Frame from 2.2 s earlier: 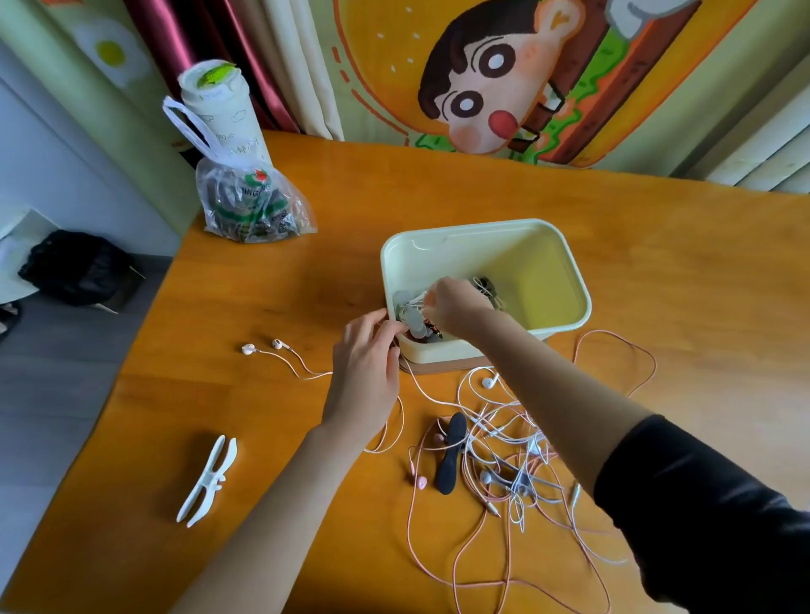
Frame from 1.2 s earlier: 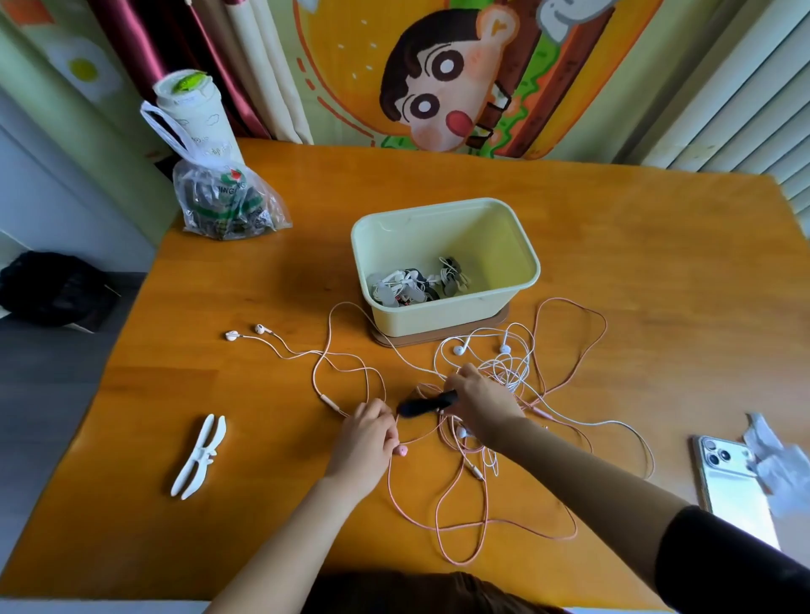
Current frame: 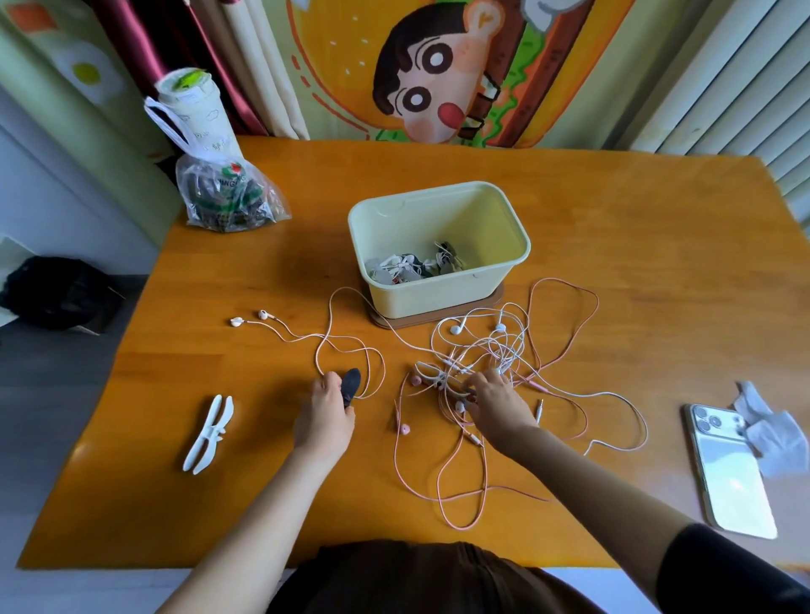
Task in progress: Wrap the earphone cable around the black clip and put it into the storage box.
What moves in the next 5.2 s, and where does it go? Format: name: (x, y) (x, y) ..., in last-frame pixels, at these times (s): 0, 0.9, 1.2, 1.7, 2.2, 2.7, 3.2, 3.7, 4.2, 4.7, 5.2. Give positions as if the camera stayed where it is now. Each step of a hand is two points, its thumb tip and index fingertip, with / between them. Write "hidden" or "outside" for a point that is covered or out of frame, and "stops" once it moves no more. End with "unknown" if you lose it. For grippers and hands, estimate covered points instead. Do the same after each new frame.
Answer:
pink earphones: (466, 434) (455, 419) (468, 411) (489, 382) (485, 386) (475, 396) (481, 382) (500, 377) (496, 375) (485, 368) (500, 369)
left hand: (349, 400)/(339, 381) (428, 351)/(435, 355) (409, 313)/(422, 318) (446, 327)/(453, 318) (494, 313)/(489, 328) (420, 296)/(430, 304) (478, 290)/(488, 305) (439, 299)/(450, 319) (514, 280)/(513, 282) (397, 274)/(408, 285) (529, 229)/(535, 209)
right hand: (466, 396)/(463, 370) (440, 375)/(434, 365) (493, 318)/(486, 325) (509, 209)/(498, 224) (466, 258)/(457, 268) (465, 330)/(457, 336) (488, 274)/(485, 282) (667, 209)/(659, 221) (517, 279)/(502, 276) (594, 341)/(593, 358) (538, 217)/(535, 228)

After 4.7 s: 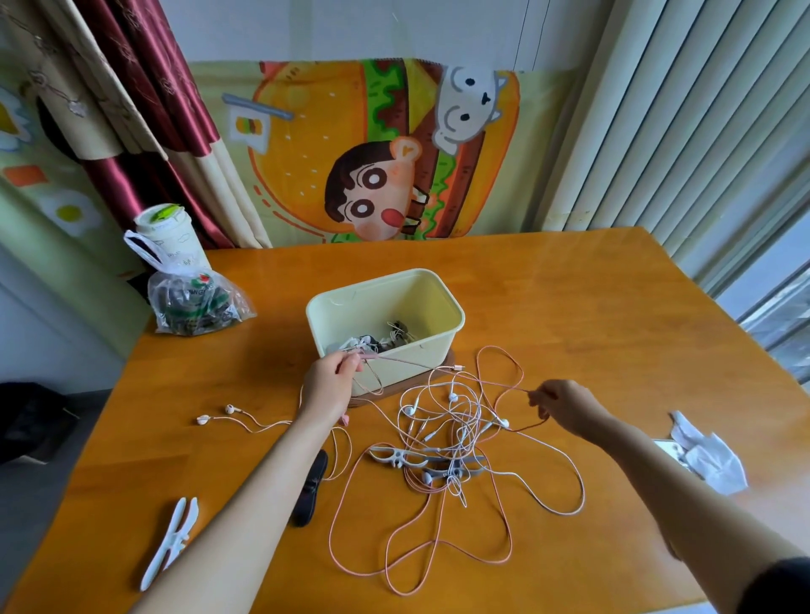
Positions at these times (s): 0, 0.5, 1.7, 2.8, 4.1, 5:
pink earphones: (443, 430) (444, 423) (447, 424) (445, 428) (446, 417) (427, 418)
left hand: (350, 352)/(361, 362) (441, 303)/(446, 287) (428, 298)/(452, 298) (420, 386)/(435, 407) (378, 363)/(389, 371) (392, 335)/(396, 346)
right hand: (530, 390)/(532, 406) (444, 294)/(447, 302) (435, 298)/(444, 311) (547, 279)/(541, 296) (571, 271)/(556, 291) (471, 368)/(474, 379)

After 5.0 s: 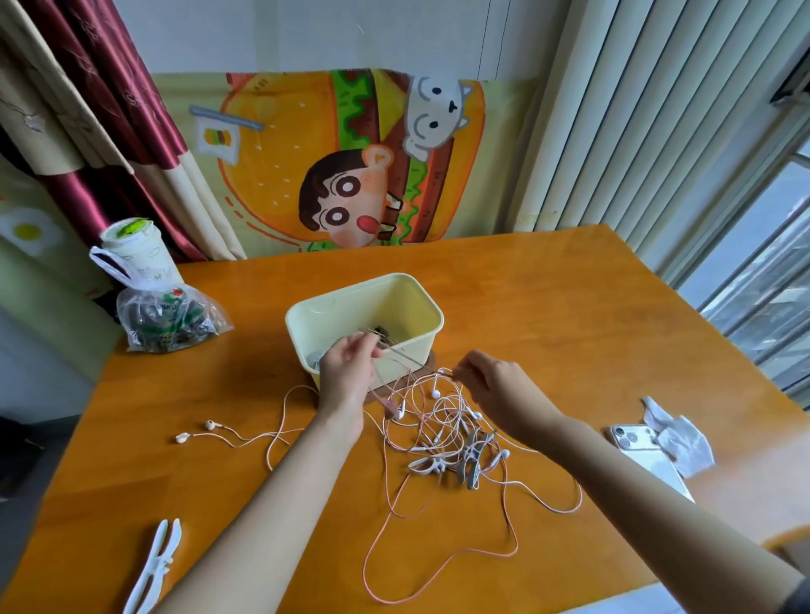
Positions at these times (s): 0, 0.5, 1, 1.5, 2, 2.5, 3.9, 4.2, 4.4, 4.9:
pink earphones: (411, 418) (402, 434) (392, 426) (408, 426) (403, 420) (395, 415) (396, 412) (408, 412) (411, 408) (399, 414)
left hand: (373, 338)/(378, 349) (379, 351)/(384, 362) (335, 348)/(341, 359) (378, 366)/(388, 373) (361, 336)/(378, 343) (356, 342)/(369, 337) (356, 356)/(371, 362) (411, 322)/(427, 335) (407, 351)/(430, 343) (365, 347)/(385, 349)
right hand: (452, 366)/(456, 377) (432, 416)/(444, 375) (436, 395)/(436, 409) (488, 334)/(486, 346) (472, 373)/(470, 392) (539, 279)/(532, 294) (531, 303)/(526, 321) (424, 307)/(430, 324) (416, 350)/(415, 354) (474, 409)/(483, 436)

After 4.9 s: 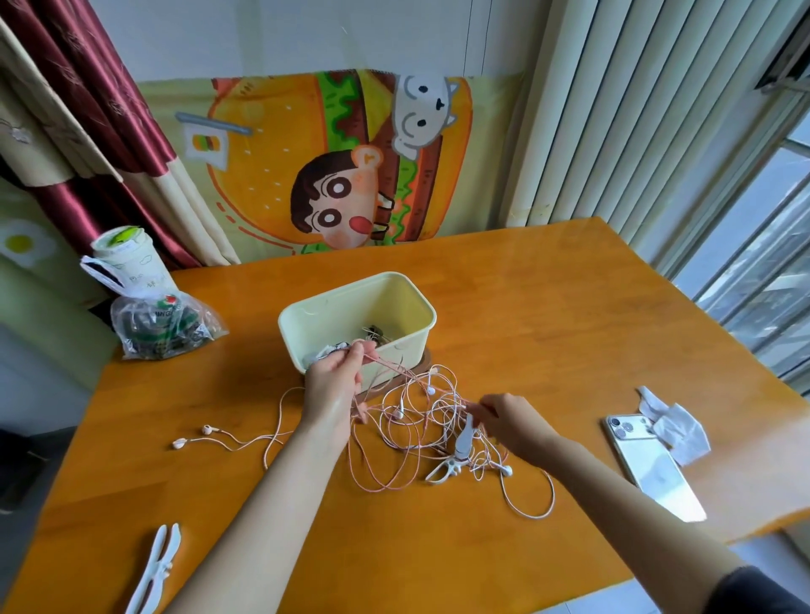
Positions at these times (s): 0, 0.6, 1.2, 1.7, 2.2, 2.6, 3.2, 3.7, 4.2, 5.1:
pink earphones: (392, 411) (405, 403) (397, 416) (393, 417) (443, 382) (440, 384) (403, 422) (411, 434) (393, 427) (444, 402)
left hand: (356, 346)/(375, 347) (396, 381)/(419, 387) (388, 345)/(404, 351) (371, 369)/(386, 368) (455, 372)/(453, 362) (459, 393)/(457, 399) (415, 375)/(411, 381) (424, 365)/(437, 367) (372, 371)/(385, 365) (456, 412)/(463, 406)
right hand: (467, 404)/(477, 430) (499, 243)/(492, 277) (464, 381)/(464, 391) (512, 365)/(507, 379) (447, 340)/(445, 355) (449, 323)/(442, 338) (486, 285)/(472, 301) (442, 383)/(443, 409) (498, 414)/(497, 416) (463, 364)/(459, 378)

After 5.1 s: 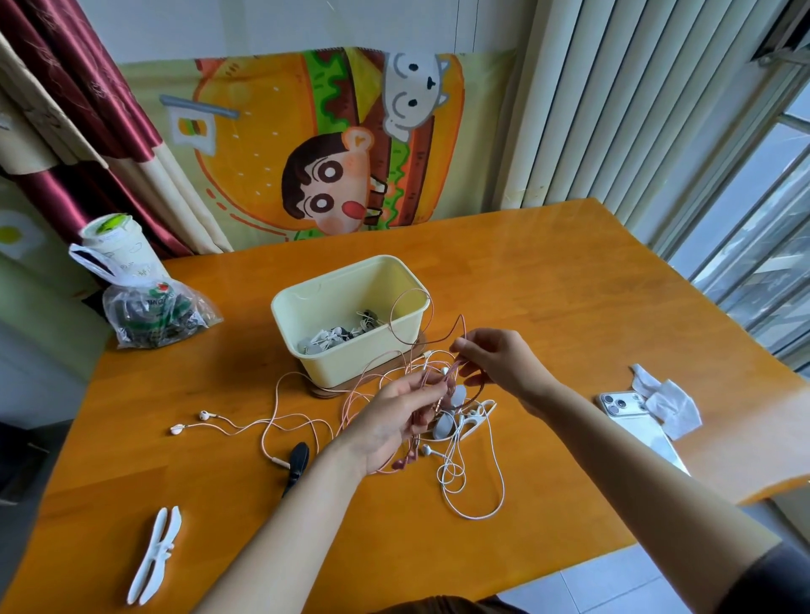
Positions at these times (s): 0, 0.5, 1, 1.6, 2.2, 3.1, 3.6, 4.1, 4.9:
black clip: (295, 468) (295, 468) (295, 468) (295, 468) (295, 468) (295, 468) (295, 468) (308, 471) (322, 474)
pink earphones: (437, 380) (439, 382) (433, 378) (429, 394) (423, 402) (414, 425) (400, 419) (375, 430) (378, 429)
left hand: (448, 390)/(456, 383) (439, 390)/(442, 383) (440, 379)/(449, 400) (430, 356)/(440, 352) (422, 358)/(448, 372) (421, 432)/(432, 440) (418, 429)/(419, 422) (335, 463)/(334, 439) (326, 487)/(309, 477)
right hand: (455, 343)/(452, 357) (457, 336)/(452, 347) (451, 334)/(449, 345) (455, 354)/(444, 370) (565, 315)/(552, 319) (487, 377)/(483, 387) (416, 430)/(421, 434) (411, 445)/(417, 447) (468, 490)/(472, 487)

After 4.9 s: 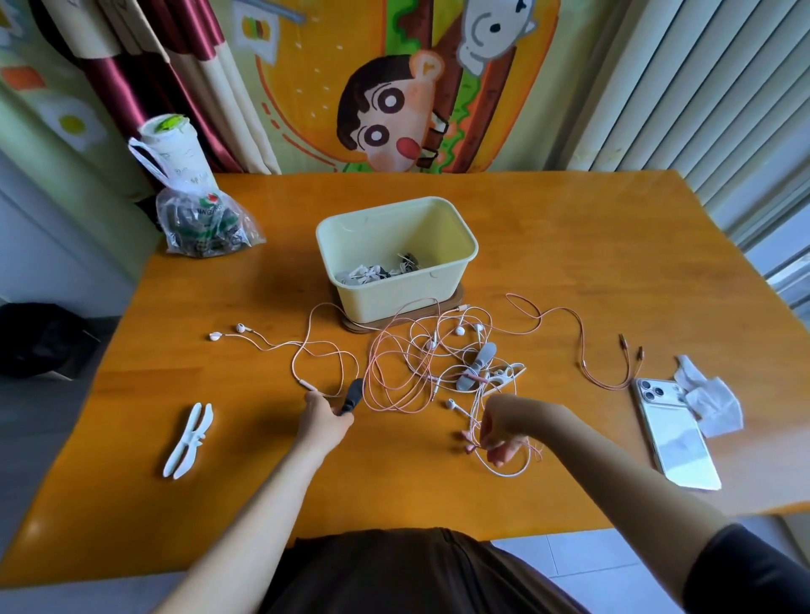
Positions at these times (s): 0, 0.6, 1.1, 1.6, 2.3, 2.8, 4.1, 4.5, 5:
black clip: (351, 398) (429, 394) (413, 358) (452, 325) (427, 327) (429, 350) (431, 320) (428, 316) (423, 318)
pink earphones: (405, 370) (404, 353) (429, 348) (426, 336) (432, 345) (421, 340) (409, 336) stops
left hand: (348, 414)/(333, 402) (439, 376)/(435, 382) (418, 364)/(424, 366) (453, 327)/(472, 325) (435, 331)/(433, 333) (436, 352)/(440, 361) (428, 333)/(441, 335) (422, 321)/(438, 326) (415, 316)/(435, 320)
right hand: (485, 442)/(488, 441) (428, 336)/(419, 342) (488, 300)/(485, 301) (482, 289)/(471, 292) (473, 319)/(469, 314) (467, 278)/(461, 273) (439, 323)/(436, 319) (438, 323)/(442, 326) (435, 324)/(424, 317)

